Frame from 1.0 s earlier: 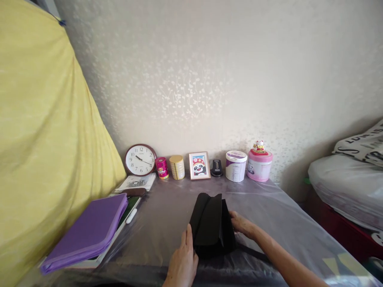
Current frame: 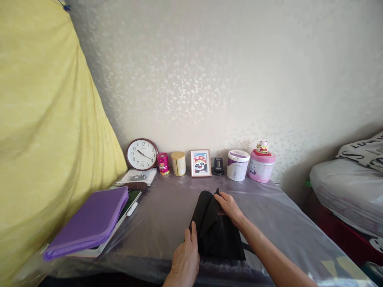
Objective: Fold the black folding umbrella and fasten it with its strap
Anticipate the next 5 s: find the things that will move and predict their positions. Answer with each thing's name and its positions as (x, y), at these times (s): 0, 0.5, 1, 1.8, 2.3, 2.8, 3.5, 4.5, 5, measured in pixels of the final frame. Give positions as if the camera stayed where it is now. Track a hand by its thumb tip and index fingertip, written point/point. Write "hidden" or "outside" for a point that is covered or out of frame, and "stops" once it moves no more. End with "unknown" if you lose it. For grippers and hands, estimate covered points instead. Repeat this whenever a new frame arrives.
black folding umbrella: (209, 224) (205, 225) (203, 223) (202, 222) (203, 223) (206, 224) (207, 223) (201, 225) (200, 224)
left hand: (188, 251)/(194, 223) (188, 252)/(191, 227) (194, 249)/(199, 229) (194, 261)/(196, 225) (189, 264)/(196, 225) (187, 260)/(195, 226) (187, 260)/(193, 224) (189, 253)/(189, 225) (188, 249)/(192, 230)
right hand: (214, 195)/(214, 199) (198, 195)/(196, 196) (195, 197)/(195, 197) (190, 209)/(188, 212) (199, 193)/(198, 193) (225, 198)/(226, 204) (220, 221)/(225, 223) (194, 200)/(194, 202) (190, 202)/(191, 201)

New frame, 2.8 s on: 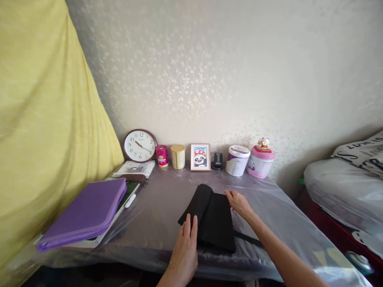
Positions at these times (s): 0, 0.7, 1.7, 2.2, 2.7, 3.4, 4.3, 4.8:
left hand: (187, 251)/(196, 219) (188, 251)/(194, 217) (189, 244)/(190, 218) (189, 241)/(193, 222) (189, 247)/(195, 218) (186, 239)/(197, 217) (189, 253)/(196, 218) (189, 247)/(196, 218)
right hand: (225, 193)/(226, 198) (221, 214)/(225, 216) (195, 194)/(195, 196) (190, 195)/(192, 194) (189, 200)/(186, 203) (196, 191)/(193, 191) (219, 187)/(217, 188) (224, 200)/(223, 207)

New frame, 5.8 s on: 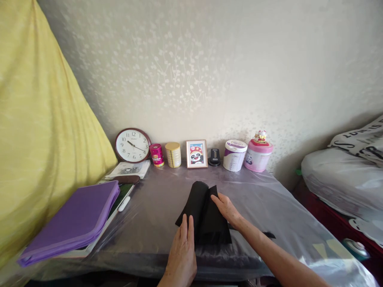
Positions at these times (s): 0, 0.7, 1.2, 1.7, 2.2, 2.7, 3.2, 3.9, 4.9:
left hand: (184, 252)/(191, 219) (186, 247)/(188, 221) (187, 248)/(190, 217) (185, 246)/(185, 221) (186, 247)/(183, 222) (185, 247)/(183, 222) stops
right hand: (213, 195)/(214, 203) (192, 193)/(193, 191) (190, 196)/(187, 200) (185, 212)/(179, 215) (192, 188)/(189, 189) (202, 186)/(199, 184) (227, 194)/(225, 199) (223, 200)/(223, 205) (215, 200)/(215, 205)

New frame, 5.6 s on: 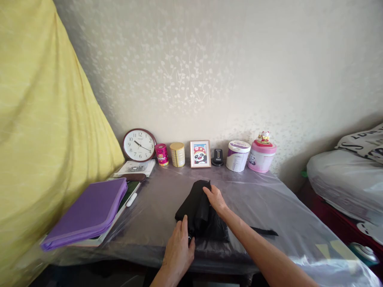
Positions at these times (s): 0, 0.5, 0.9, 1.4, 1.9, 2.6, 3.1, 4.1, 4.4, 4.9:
left hand: (188, 237)/(186, 216) (188, 239)/(186, 219) (188, 240)/(185, 220) (188, 240)/(196, 213) (187, 239)/(190, 214) stops
right hand: (204, 187)/(205, 191) (196, 189)/(198, 186) (190, 195)/(188, 196) (189, 198)/(185, 200) (195, 203)/(189, 201) (200, 189)/(196, 186) (224, 192)/(221, 194) (215, 197)/(215, 203) (211, 190)/(214, 197) (198, 187)/(201, 184)

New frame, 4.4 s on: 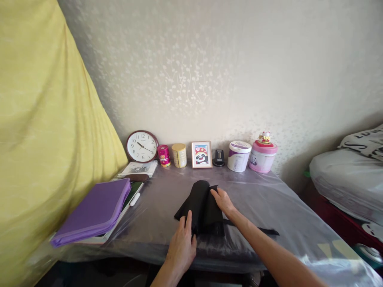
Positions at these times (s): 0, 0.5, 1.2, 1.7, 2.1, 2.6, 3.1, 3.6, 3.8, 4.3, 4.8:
right hand: (212, 190)/(215, 197) (199, 188)/(202, 184) (194, 193)/(195, 184) (195, 202)/(190, 202) (211, 185)/(208, 180) (201, 189)/(197, 185) (186, 210)/(184, 212) (211, 186)/(208, 184) (225, 192)/(221, 193) (218, 195)/(217, 197) (210, 196)/(211, 199)

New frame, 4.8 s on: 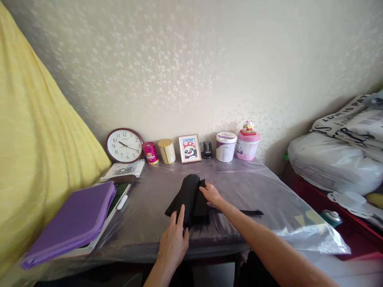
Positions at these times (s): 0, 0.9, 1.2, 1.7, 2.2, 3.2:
right hand: (200, 188)/(201, 190) (192, 182)/(192, 180) (189, 182)/(192, 177) (186, 183)/(189, 179) (180, 190)/(179, 185) (206, 184)/(203, 181)

